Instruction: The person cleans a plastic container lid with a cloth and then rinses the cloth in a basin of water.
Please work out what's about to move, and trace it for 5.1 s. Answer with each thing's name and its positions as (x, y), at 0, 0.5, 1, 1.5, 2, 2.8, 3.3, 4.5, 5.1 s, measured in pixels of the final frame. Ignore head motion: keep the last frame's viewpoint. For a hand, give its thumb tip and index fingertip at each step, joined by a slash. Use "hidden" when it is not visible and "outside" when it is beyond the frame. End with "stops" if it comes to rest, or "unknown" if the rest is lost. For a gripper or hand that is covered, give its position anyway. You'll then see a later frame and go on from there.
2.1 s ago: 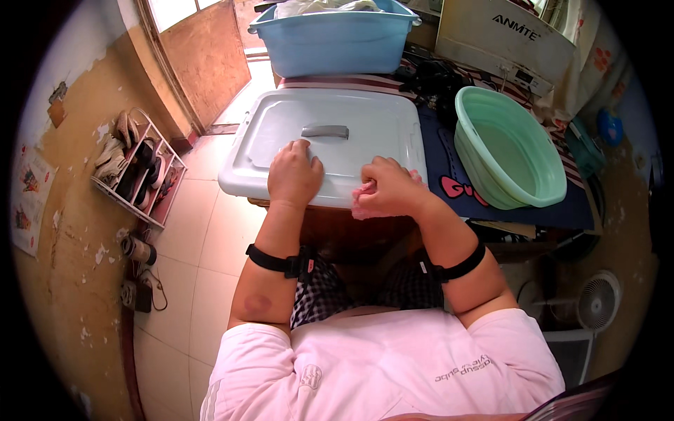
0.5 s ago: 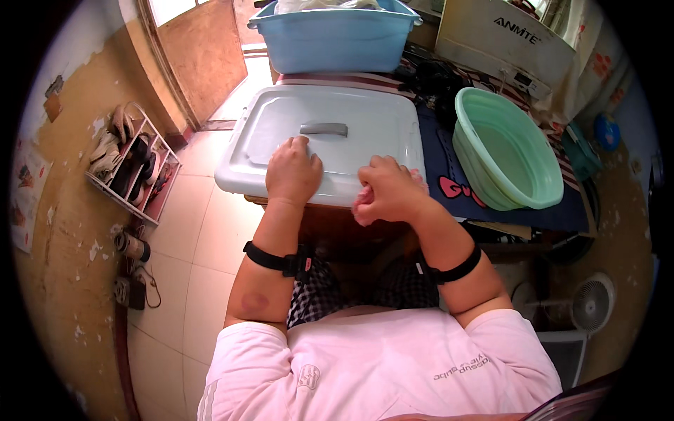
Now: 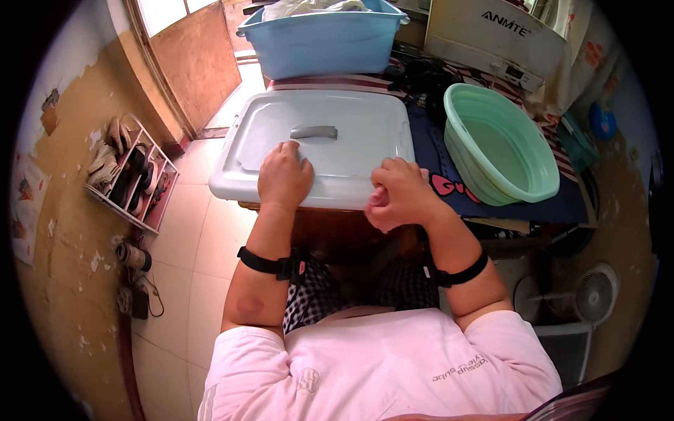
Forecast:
pink cloth: (379, 199) (375, 205) (378, 206) (373, 204) (360, 201) (367, 201) (364, 195) (336, 199) (336, 196)
right hand: (375, 203)/(383, 187) (360, 199)/(368, 181) (366, 198)/(375, 181) (358, 191)/(370, 179) (346, 186)/(359, 176) (351, 185)/(362, 174) (367, 193)/(368, 172) (344, 204)/(342, 177) (337, 197)/(341, 176)

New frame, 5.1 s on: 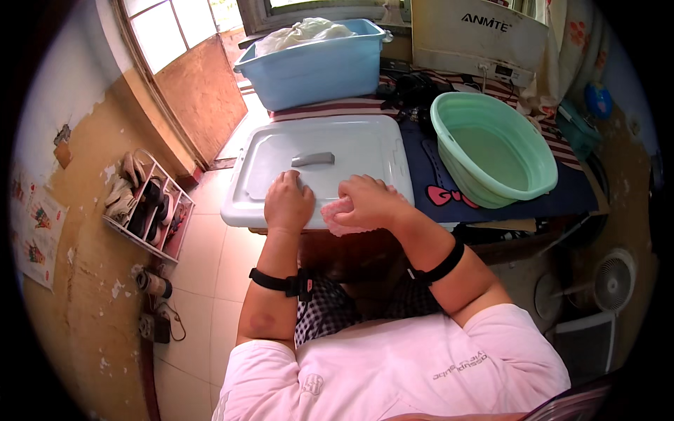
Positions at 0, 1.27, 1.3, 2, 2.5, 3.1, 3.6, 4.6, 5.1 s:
pink cloth: (340, 216) (410, 203) (410, 204) (409, 212) (405, 230) (423, 231) (409, 227) stops
right hand: (340, 217)/(343, 196) (421, 195)/(429, 194) (421, 197)/(429, 196) (415, 182)/(416, 178) (431, 215)/(422, 203) (433, 209)/(430, 202) (403, 187)/(411, 190) (403, 223)/(397, 223) (407, 212)/(405, 206)

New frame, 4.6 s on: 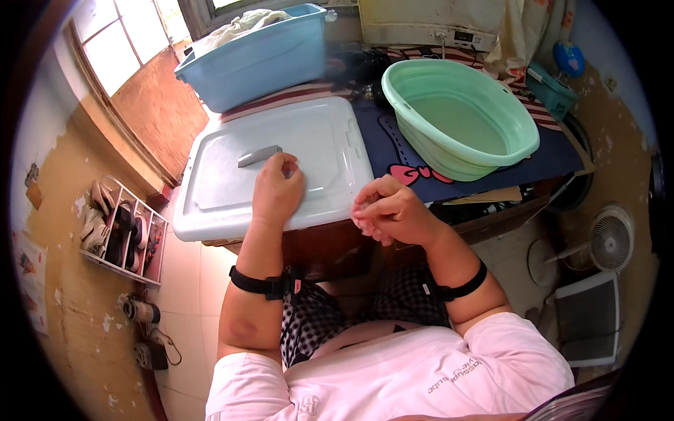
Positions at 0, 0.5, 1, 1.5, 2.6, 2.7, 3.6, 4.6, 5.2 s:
pink cloth: (371, 224) (374, 221) (384, 221) (383, 222) (377, 218) (374, 222) (367, 214) (375, 212) (375, 211)
right hand: (367, 212)/(360, 213) (370, 199)/(366, 193) (377, 191)/(376, 188) (372, 189)/(372, 185) (356, 182)/(365, 178) (350, 181)/(361, 178) (355, 185)/(362, 170) stops

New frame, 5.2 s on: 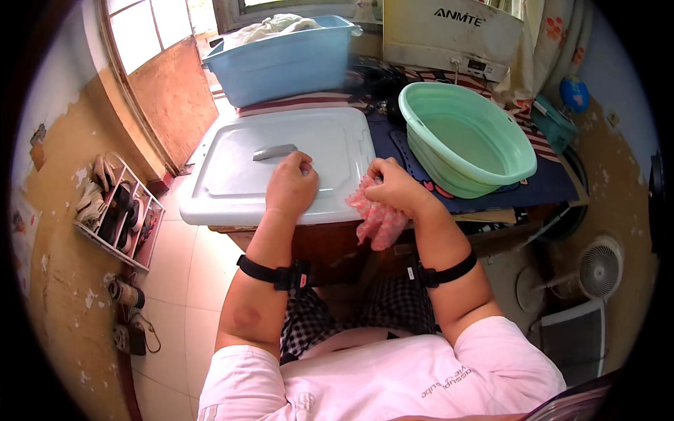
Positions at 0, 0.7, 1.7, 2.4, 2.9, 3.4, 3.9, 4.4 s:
pink cloth: (378, 218) (377, 219) (374, 219) (376, 219) (373, 220) (374, 218) (312, 217) (359, 216)
right hand: (363, 190)/(369, 177) (362, 191)/(370, 178) (361, 191)/(370, 179) (360, 188)/(369, 177) (360, 195)/(369, 179) (361, 194)/(369, 179) (305, 203)/(316, 182) (365, 178)/(372, 173)

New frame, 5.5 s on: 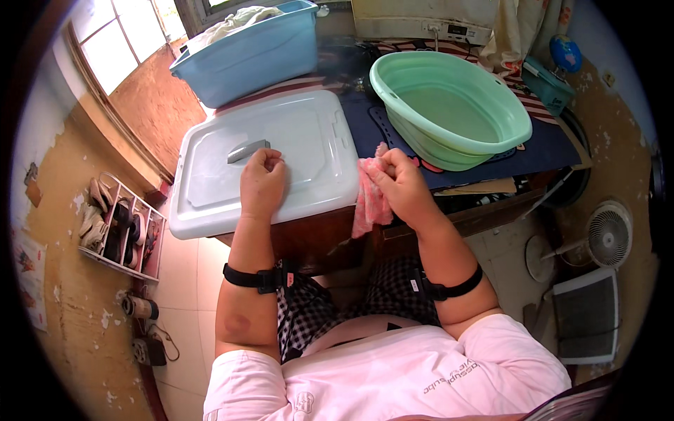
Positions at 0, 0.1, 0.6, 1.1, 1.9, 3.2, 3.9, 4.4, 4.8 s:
pink cloth: (371, 195) (365, 195) (376, 208) (372, 197) (373, 209) (363, 185) (351, 185) (357, 184) (351, 183)
right hand: (369, 164)/(376, 167) (356, 172)/(364, 167) (381, 191)/(381, 185) (375, 159)/(375, 147) (385, 164)/(395, 153) (362, 184)/(356, 178) (358, 182)/(347, 183) stops

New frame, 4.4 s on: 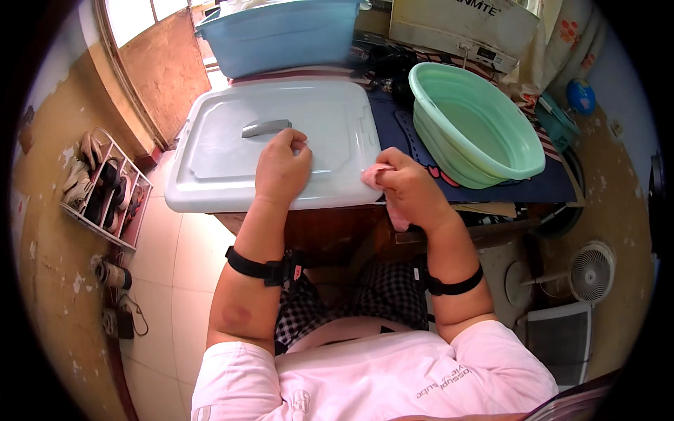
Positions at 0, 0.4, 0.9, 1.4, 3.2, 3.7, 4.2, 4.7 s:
pink cloth: (379, 183) (373, 181) (393, 200) (353, 190) (320, 192) (376, 190) (384, 193) (389, 189)
right hand: (382, 180)/(372, 179) (378, 184)/(371, 183) (383, 179)/(379, 180) (366, 191)/(359, 191) (328, 206)/(320, 196) (359, 156)/(366, 134) (364, 152)/(372, 135) (364, 152)/(380, 132)

